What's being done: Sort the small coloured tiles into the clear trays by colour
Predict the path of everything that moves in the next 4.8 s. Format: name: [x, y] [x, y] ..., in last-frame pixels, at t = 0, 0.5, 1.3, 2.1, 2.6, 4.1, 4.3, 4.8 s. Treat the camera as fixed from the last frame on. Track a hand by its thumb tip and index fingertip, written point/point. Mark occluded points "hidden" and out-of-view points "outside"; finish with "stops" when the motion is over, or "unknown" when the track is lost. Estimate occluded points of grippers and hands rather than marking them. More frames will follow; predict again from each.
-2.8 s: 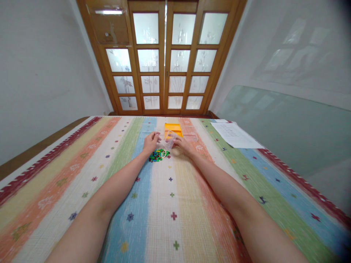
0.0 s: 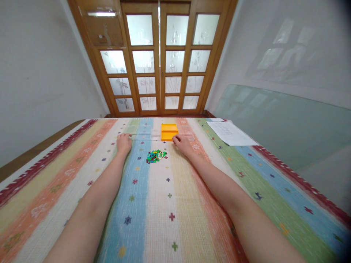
pile of small coloured tiles: [156, 156] [156, 156] [156, 156] [156, 156] [156, 156] [166, 152] [165, 150] [160, 146]
left hand: [130, 139]/[132, 137] [136, 141]/[139, 137] [137, 140]/[139, 139] [133, 141]/[137, 135] [134, 140]/[137, 136] [170, 154]/[172, 152] [169, 150]/[169, 150] [158, 147]/[158, 145]
right hand: [174, 138]/[173, 141] [174, 139]/[172, 142] [174, 140]/[172, 143] [174, 140]/[172, 143] [176, 138]/[174, 141] [178, 140]/[178, 140] [178, 139]/[178, 139] [167, 149]/[168, 147]

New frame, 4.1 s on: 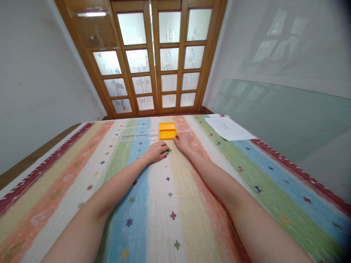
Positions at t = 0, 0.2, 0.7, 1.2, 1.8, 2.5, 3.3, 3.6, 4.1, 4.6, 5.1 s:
pile of small coloured tiles: [165, 151] [164, 149] [159, 146] [158, 146] [159, 145] [156, 146] stops
left hand: [169, 153]/[171, 151] [168, 149]/[168, 148] [156, 146]/[157, 144] [158, 151]/[159, 144] [156, 145]/[158, 143] [131, 139]/[131, 137] [134, 140]/[134, 139] [135, 140]/[135, 138] stops
right hand: [176, 138]/[176, 138] [176, 137]/[176, 137] [166, 148]/[167, 146] [166, 145]/[166, 143] [167, 143]/[166, 143] [179, 137]/[178, 135] [178, 137]/[177, 138] [177, 137]/[177, 137] [180, 138]/[178, 134] [181, 137]/[179, 137] [178, 138]/[177, 138]

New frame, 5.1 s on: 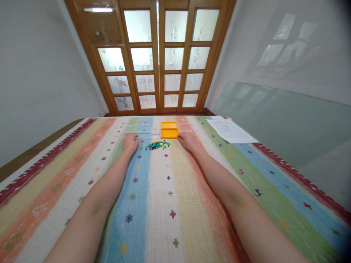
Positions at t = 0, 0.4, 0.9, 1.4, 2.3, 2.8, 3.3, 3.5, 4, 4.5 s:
small green tile: hidden hidden hidden hidden hidden hidden hidden hidden [143, 135] [130, 133]
left hand: [137, 138]/[139, 137] [137, 138]/[138, 136] [138, 138]/[139, 136] [156, 148]/[157, 142] [145, 149]/[150, 144] [148, 145]/[151, 143] [154, 145]/[154, 145] [153, 145]/[153, 144] [144, 136]/[143, 136] [129, 134]/[129, 132]
right hand: [180, 138]/[178, 138] [180, 137]/[178, 138] [181, 137]/[179, 135] [171, 141]/[171, 140] [163, 148]/[162, 143] stops

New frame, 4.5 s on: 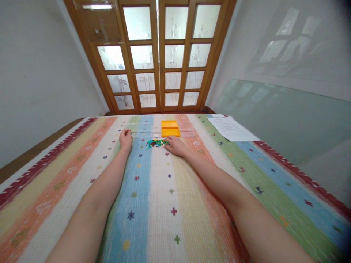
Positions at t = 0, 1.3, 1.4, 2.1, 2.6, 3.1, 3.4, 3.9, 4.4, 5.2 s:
small dark red tile: hidden hidden hidden hidden [150, 139] [144, 134] hidden hidden hidden [142, 134]
left hand: [130, 133]/[130, 131] [149, 141]/[152, 140] [151, 143]/[153, 143] [152, 144]/[152, 144] [152, 142]/[152, 142] [144, 135]/[146, 133] [143, 136]/[143, 129] [147, 139]/[149, 134] [150, 143]/[152, 144] [152, 147]/[153, 147]
right hand: [165, 146]/[163, 142] [162, 148]/[159, 148] [163, 148]/[160, 149] [183, 131]/[180, 131] [188, 131]/[184, 127] [179, 134]/[176, 132] [176, 136]/[173, 134] [166, 145]/[166, 144] [168, 145]/[166, 145] [170, 144]/[169, 144]

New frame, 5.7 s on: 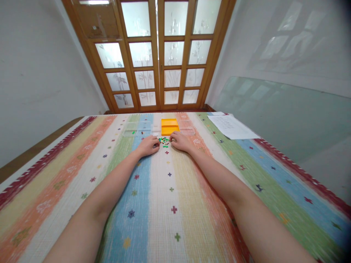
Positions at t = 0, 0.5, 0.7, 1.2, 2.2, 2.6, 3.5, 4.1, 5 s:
left hand: [159, 147]/[159, 148] [159, 147]/[161, 148] [158, 146]/[160, 146] [152, 135]/[153, 133] [154, 136]/[157, 135] [154, 138]/[156, 138] [156, 139]/[157, 139] [153, 138]/[157, 138] [152, 136]/[154, 130]
right hand: [173, 142]/[170, 142] [177, 142]/[174, 142] [177, 144]/[173, 143] [175, 144]/[172, 142] [177, 145]/[175, 145] [173, 142]/[171, 142] [178, 132]/[175, 129] [174, 136]/[170, 134] [171, 139]/[168, 139]

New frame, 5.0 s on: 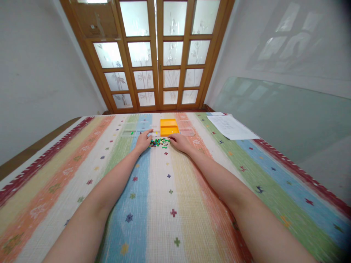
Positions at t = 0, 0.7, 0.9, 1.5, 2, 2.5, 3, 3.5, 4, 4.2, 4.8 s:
left hand: [151, 136]/[153, 131] [166, 146]/[170, 143] [167, 146]/[170, 143] [167, 145]/[169, 142] [131, 127]/[136, 128] [125, 128]/[129, 130] [143, 141]/[145, 142] stops

